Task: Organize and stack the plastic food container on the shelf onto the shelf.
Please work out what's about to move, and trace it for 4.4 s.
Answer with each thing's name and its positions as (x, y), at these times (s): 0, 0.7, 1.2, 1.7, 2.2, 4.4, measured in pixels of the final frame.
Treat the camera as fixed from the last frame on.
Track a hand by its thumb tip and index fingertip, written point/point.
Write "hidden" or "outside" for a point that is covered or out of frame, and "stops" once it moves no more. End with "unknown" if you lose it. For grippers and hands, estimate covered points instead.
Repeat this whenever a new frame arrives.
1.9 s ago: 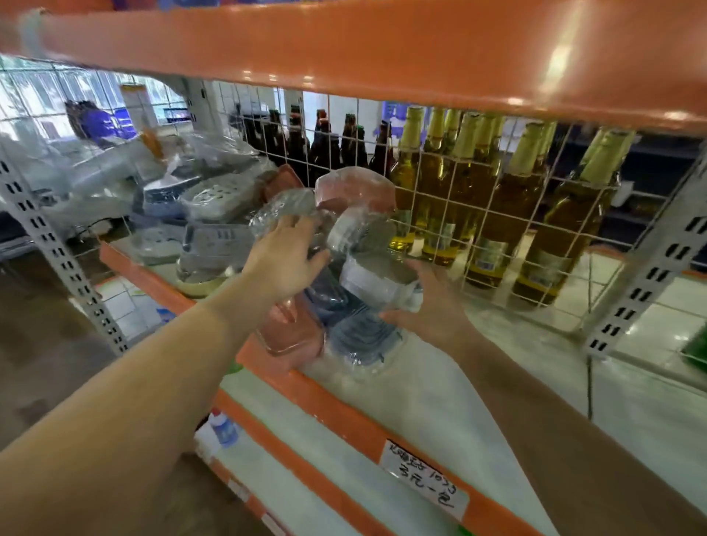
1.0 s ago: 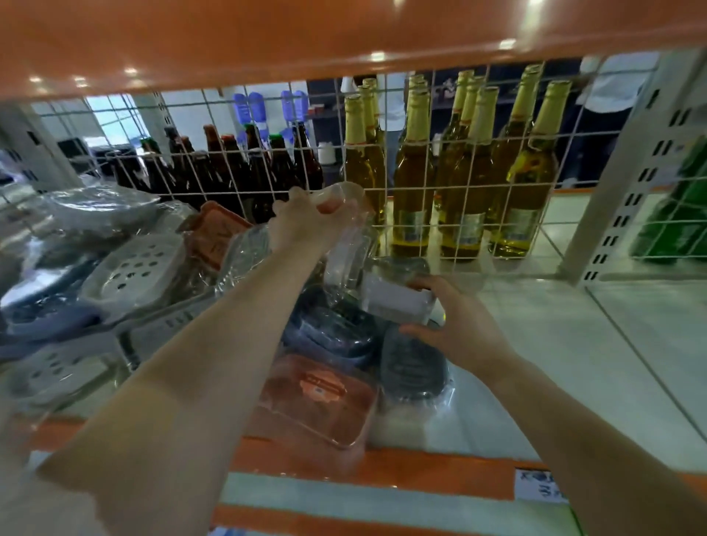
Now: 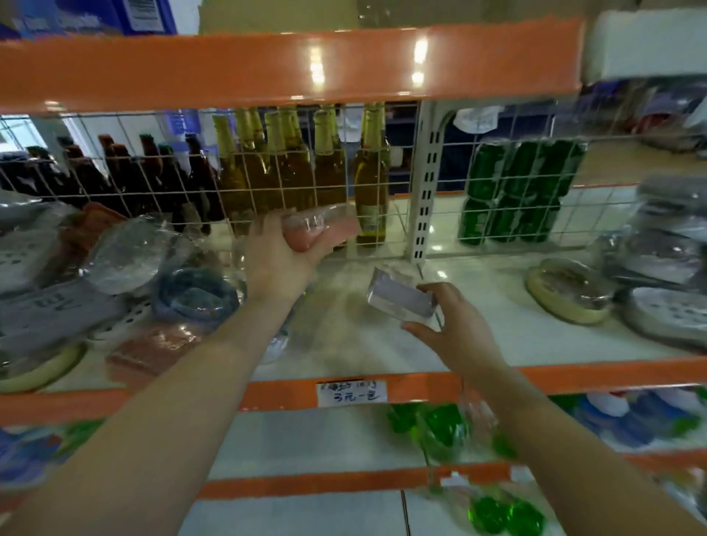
pink soap box with clear lid: (321, 227) (591, 254) (620, 225) (610, 242) (623, 239) (623, 239)
gray rectangular LOVE soap box: (401, 296) outside outside outside outside outside
salmon rectangular soap box: (155, 354) hidden hidden hidden hidden (192, 343)
left hand: (337, 231)/(289, 212) (610, 256)/(552, 232) (635, 221)/(582, 215) (623, 232)/(578, 218) (632, 271)/(604, 254) (188, 362)/(176, 310)
right hand: (400, 319)/(414, 285) outside outside outside outside (243, 297)/(283, 256)

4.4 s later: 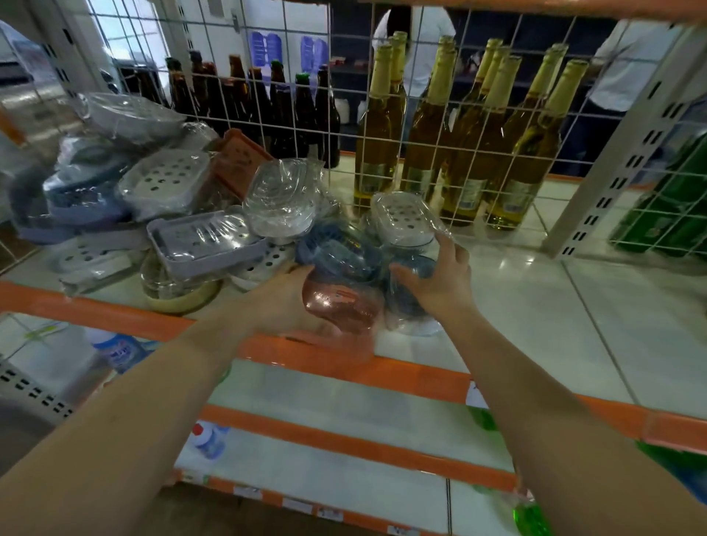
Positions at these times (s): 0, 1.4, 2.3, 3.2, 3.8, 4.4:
salmon rectangular soap box: (340, 304) (369, 294) (631, 308) (694, 284) (684, 290) (684, 290)
white perforated soap dish: (402, 219) (453, 228) outside outside outside outside
left hand: (331, 322)/(316, 262) (382, 310)/(331, 277) (699, 326)/(605, 280) outside/(691, 267) (674, 284)/(642, 266) (477, 252)/(463, 229)
right hand: (393, 264)/(437, 227) (433, 254)/(484, 221) outside outside outside (589, 250)/(606, 223)

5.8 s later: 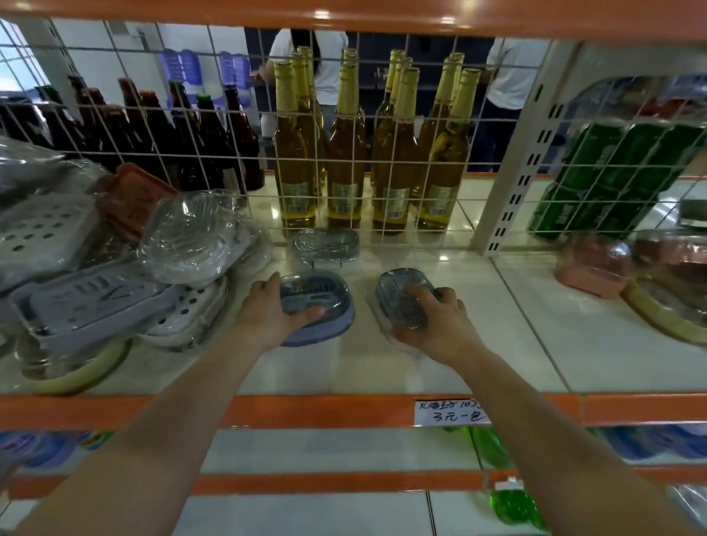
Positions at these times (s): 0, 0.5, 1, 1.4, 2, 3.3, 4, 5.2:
blue oval soap box: (314, 306) (366, 307) (578, 247) (625, 223) (623, 239) stops
soap box with blue-gray ribbed lid: (404, 298) (505, 285) outside outside outside stops
white soap box with gray ribbed lid: (326, 248) (326, 248) (326, 248) (326, 248) (326, 248) (326, 248) (326, 248) (307, 268)
left hand: (325, 309)/(283, 284) (382, 311)/(338, 298) (616, 247)/(570, 249) (672, 208)/(591, 225) (647, 238)/(616, 218) (384, 274)/(366, 260) (189, 270)/(155, 237) (226, 236)/(165, 202)
right hand: (391, 328)/(406, 282) (492, 317)/(515, 270) outside outside outside (503, 251)/(508, 210) (337, 279)/(349, 242) (302, 286)/(332, 249)

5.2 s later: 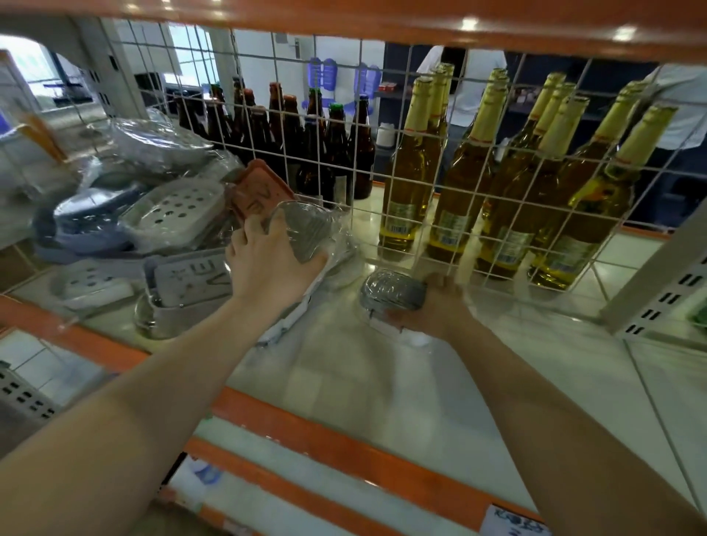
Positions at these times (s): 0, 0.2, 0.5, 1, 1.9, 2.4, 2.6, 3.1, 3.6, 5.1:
white soap box with clear ribbed lid: (303, 232) (302, 238) (330, 269) (558, 339) outside outside outside outside stops
white soap box with gray ribbed lid: (393, 296) (399, 318) (454, 356) outside outside outside outside outside stops
gray rectangular LOVE soap box: (188, 280) (188, 280) (188, 280) (188, 280) (188, 280) (188, 280) (188, 280) (188, 280) (188, 280) (221, 275)
left hand: (324, 248)/(278, 203) (319, 257)/(275, 208) (357, 289)/(306, 232) (597, 358)/(530, 293) outside outside outside (696, 430)/(657, 396) (360, 353)/(358, 332) (234, 297)/(145, 245)
right hand: (384, 314)/(424, 281) (384, 338)/(423, 307) (438, 378)/(484, 344) outside outside outside outside outside (539, 368)/(571, 314) (306, 242)/(346, 246)

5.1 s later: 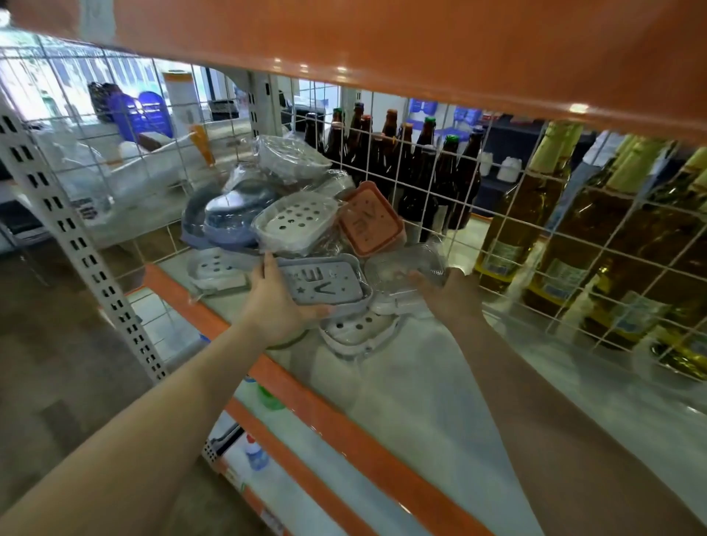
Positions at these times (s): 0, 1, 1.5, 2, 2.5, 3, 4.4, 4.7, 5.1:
gray rectangular LOVE soap box: (323, 284) (335, 320) (482, 374) outside outside outside outside stops
beige soap box with clear lid: (403, 272) (441, 312) outside hidden hidden hidden hidden hidden hidden
left hand: (333, 307)/(269, 246) (346, 347)/(268, 272) (499, 425)/(418, 328) outside unknown
right hand: (405, 267)/(441, 277) (450, 321)/(454, 326) outside unknown

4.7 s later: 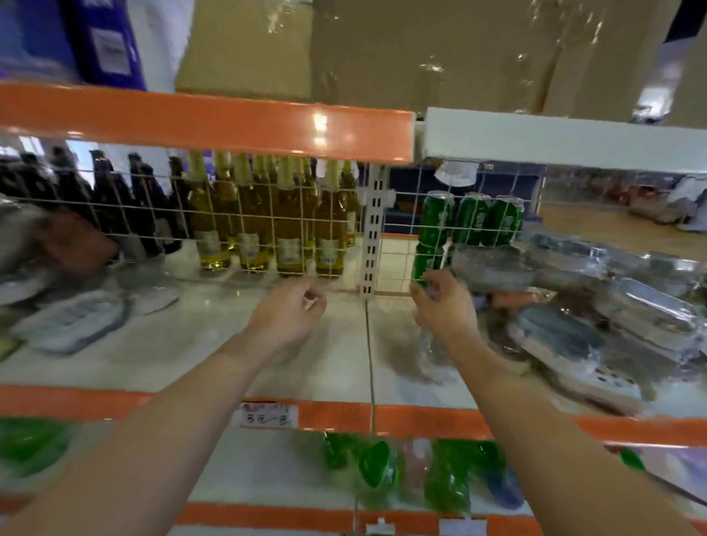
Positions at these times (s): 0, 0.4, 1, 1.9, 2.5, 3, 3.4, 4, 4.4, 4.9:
white perforated soap dish: (72, 320) (72, 320) (72, 320) (79, 306) (78, 308) (131, 316) (282, 271) (512, 252) (604, 243) (669, 233)
clear ribbed oval soap box: (149, 290) (149, 290) (149, 290) (145, 280) (161, 282) (235, 292) (390, 268) (625, 268) (702, 282) outside
left hand: (323, 297)/(323, 298) (119, 324)/(121, 318) (37, 340)/(12, 329) (96, 325)/(58, 303) (95, 328)/(51, 311) (146, 337)/(103, 323) (301, 294)/(267, 277) (543, 282)/(481, 251) (628, 276)/(567, 228) (686, 264)/(642, 211)
right hand: (411, 282)/(423, 274) (206, 290)/(223, 283) (120, 303)/(157, 285) (122, 291)/(169, 277) (138, 296)/(181, 289) (207, 312)/(258, 286) (368, 293)/(424, 261) (609, 291)/(680, 258) (690, 297)/outside outside

